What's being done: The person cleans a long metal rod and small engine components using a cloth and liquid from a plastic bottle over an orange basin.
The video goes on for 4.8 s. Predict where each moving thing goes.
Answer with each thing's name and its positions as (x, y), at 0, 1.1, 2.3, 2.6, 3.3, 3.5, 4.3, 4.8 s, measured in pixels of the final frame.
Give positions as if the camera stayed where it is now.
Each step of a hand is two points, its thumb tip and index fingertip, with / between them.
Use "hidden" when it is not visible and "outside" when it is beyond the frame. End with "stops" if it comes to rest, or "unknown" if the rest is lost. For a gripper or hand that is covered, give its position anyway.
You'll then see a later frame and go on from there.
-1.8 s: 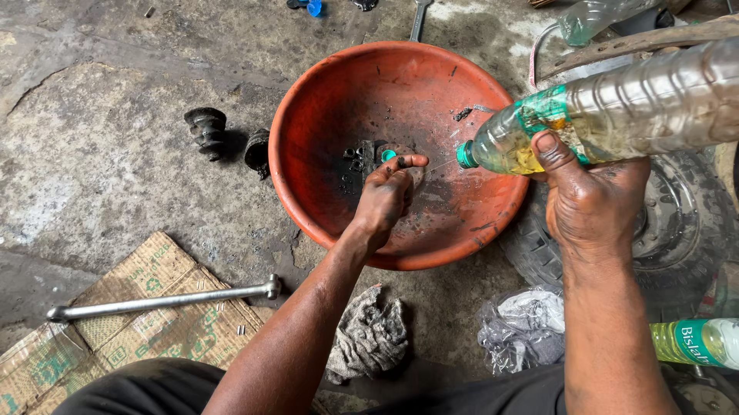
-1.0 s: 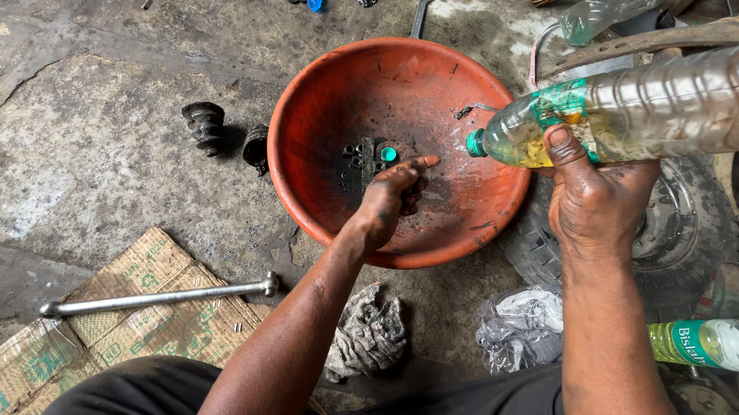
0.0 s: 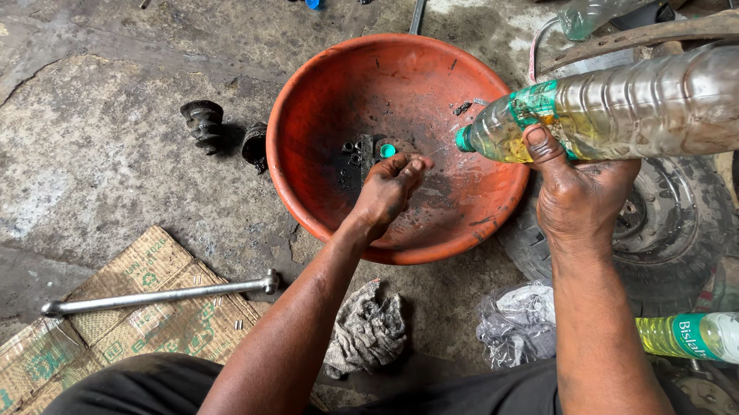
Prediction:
left hand: (419, 164)/(431, 161) (415, 152)/(422, 170) (410, 149)/(429, 151) (412, 149)/(424, 144) (424, 163)/(419, 163) (417, 158)/(431, 164) (399, 147)/(411, 146) (426, 164)/(422, 151)
right hand: (533, 134)/(578, 109) (532, 130)/(564, 108) (530, 135)/(568, 105) (533, 131)/(571, 107) (531, 131)/(567, 110) (528, 131)/(560, 111) (541, 130)/(576, 106) (545, 128)/(590, 95)

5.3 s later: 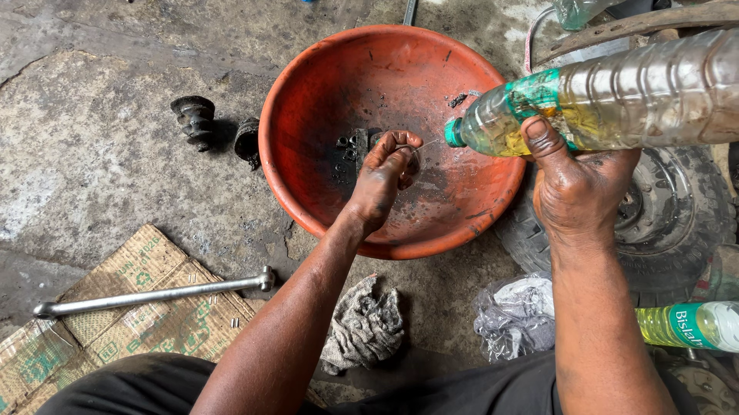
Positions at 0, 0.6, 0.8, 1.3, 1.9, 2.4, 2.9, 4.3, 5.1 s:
left hand: (405, 151)/(419, 144) (406, 147)/(431, 153) (405, 136)/(427, 141) (416, 159)/(419, 140) (413, 153)/(402, 158) (397, 145)/(420, 158) (397, 130)/(416, 130) (394, 134)/(417, 165) (393, 142)/(413, 151)
right hand: (537, 127)/(578, 91) (538, 124)/(580, 92) (527, 123)/(562, 101) (525, 124)/(557, 100) (525, 124)/(567, 96) (522, 126)/(561, 101) (520, 127)/(558, 102) (522, 123)/(557, 100) (527, 125)/(570, 97)

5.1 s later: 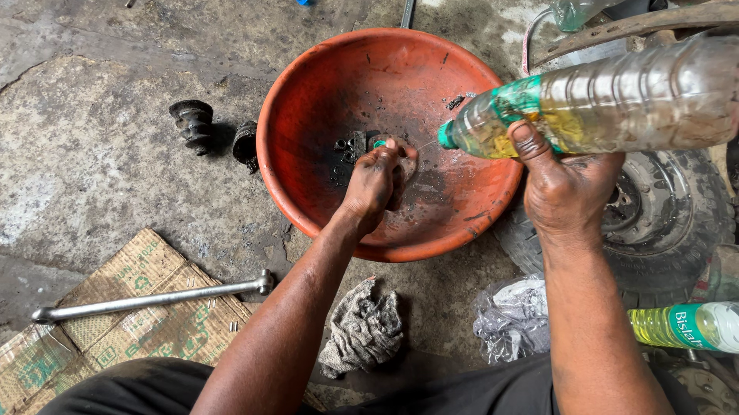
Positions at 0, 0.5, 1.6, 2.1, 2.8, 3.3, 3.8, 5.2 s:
clear plastic bottle with torn green label and yellow liquid: (590, 105) (596, 105) (590, 108) (582, 108) (601, 107) (597, 106) (596, 109) (632, 100)
left hand: (390, 147)/(410, 155) (388, 139)/(405, 154) (412, 156)/(414, 154) (389, 150)/(410, 162) (400, 157)/(404, 142) (394, 146)/(412, 167) (376, 135)/(409, 149) (229, 221)/(233, 223)
right hand: (521, 129)/(563, 101) (525, 126)/(571, 98) (517, 127)/(557, 103) (511, 134)/(549, 108) (532, 126)/(581, 97) (528, 123)/(582, 93) (521, 125)/(572, 95) (622, 92)/(606, 75)

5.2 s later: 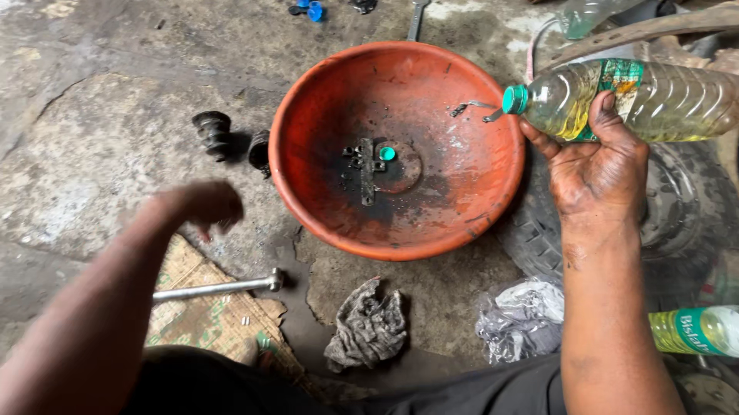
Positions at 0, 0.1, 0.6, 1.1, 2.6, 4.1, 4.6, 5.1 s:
clear plastic bottle with torn green label and yellow liquid: (624, 101) (618, 103) (621, 98) (626, 104) (548, 118) (551, 106) (548, 108) (541, 111)
small dark metal block: hidden hidden hidden hidden (373, 161) (401, 156) (405, 160) (392, 165)
left hand: (240, 220)/(245, 223) (231, 240)/(224, 240) (226, 272)/(213, 253) (335, 130)/(338, 128) (368, 141)/(373, 154) (408, 161)/(399, 148) (404, 159)/(410, 158) (397, 161)/(405, 160)
right hand: (613, 94)/(599, 78) (603, 97)/(598, 77) (612, 89)/(600, 71) (620, 92)/(607, 74) (523, 121)/(515, 107) (500, 123)/(532, 95) (499, 123)/(530, 94) (492, 128)/(528, 97)

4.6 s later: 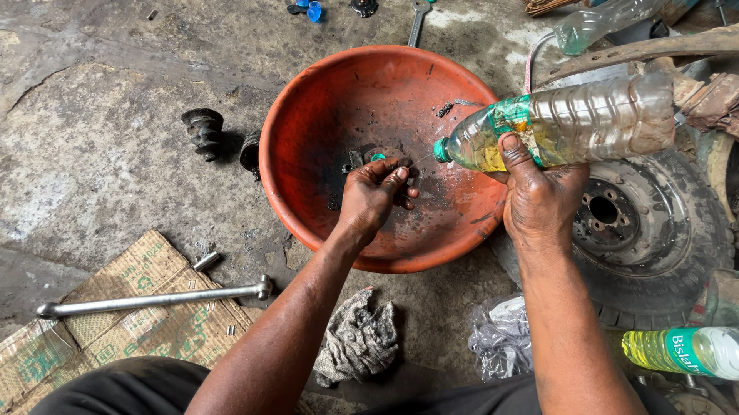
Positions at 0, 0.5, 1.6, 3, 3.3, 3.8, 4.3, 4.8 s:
clear plastic bottle with torn green label and yellow liquid: (559, 126) (550, 128) (554, 130) (558, 125) (564, 122) (533, 130) (495, 146) (555, 137)
left hand: (405, 168)/(411, 167) (397, 169)/(405, 168) (402, 166)/(404, 160) (409, 158)/(409, 180) (415, 181)/(426, 170) (401, 157)/(397, 183) (399, 167)/(403, 184) (429, 267)/(426, 227)
right hand: (508, 139)/(540, 111) (500, 143)/(537, 113) (532, 130)/(523, 117) (511, 135)/(540, 111) (513, 137)/(544, 114) (485, 145)/(516, 120) (450, 160)/(477, 134) (537, 131)/(528, 121)

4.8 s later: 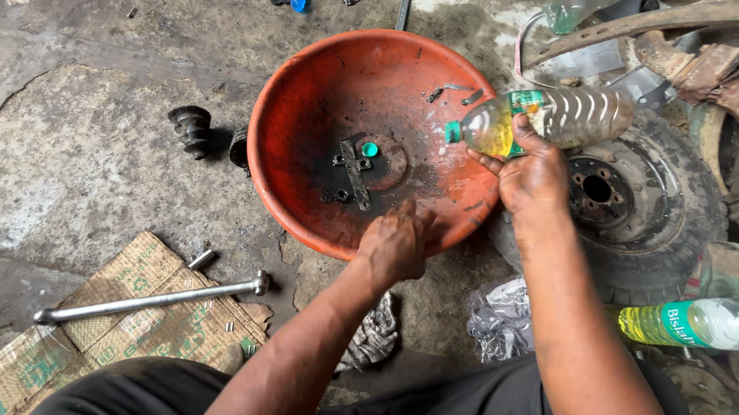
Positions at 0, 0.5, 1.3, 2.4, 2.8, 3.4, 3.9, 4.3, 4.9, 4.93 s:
clear plastic bottle with torn green label and yellow liquid: (540, 120) (615, 112) (494, 129) (536, 112) (534, 113) (530, 119) (506, 128) stops
orange plastic basin: (374, 145) (322, 175) (327, 185) stops
left hand: (422, 257)/(418, 217) (354, 285)/(350, 272) (389, 181)/(391, 168) (394, 169)/(380, 177) (391, 165)/(387, 168) (389, 163)/(389, 159) (383, 168)/(381, 164) (394, 167)/(392, 164) stops
right hand: (521, 115)/(513, 105) (612, 99)/(599, 91) (443, 146)/(460, 130) (483, 123)/(511, 103) (482, 127)/(516, 103) (483, 134)/(533, 113) (459, 139)/(481, 120) (457, 140)/(474, 123) (457, 139)/(478, 122) (459, 139)/(480, 122)

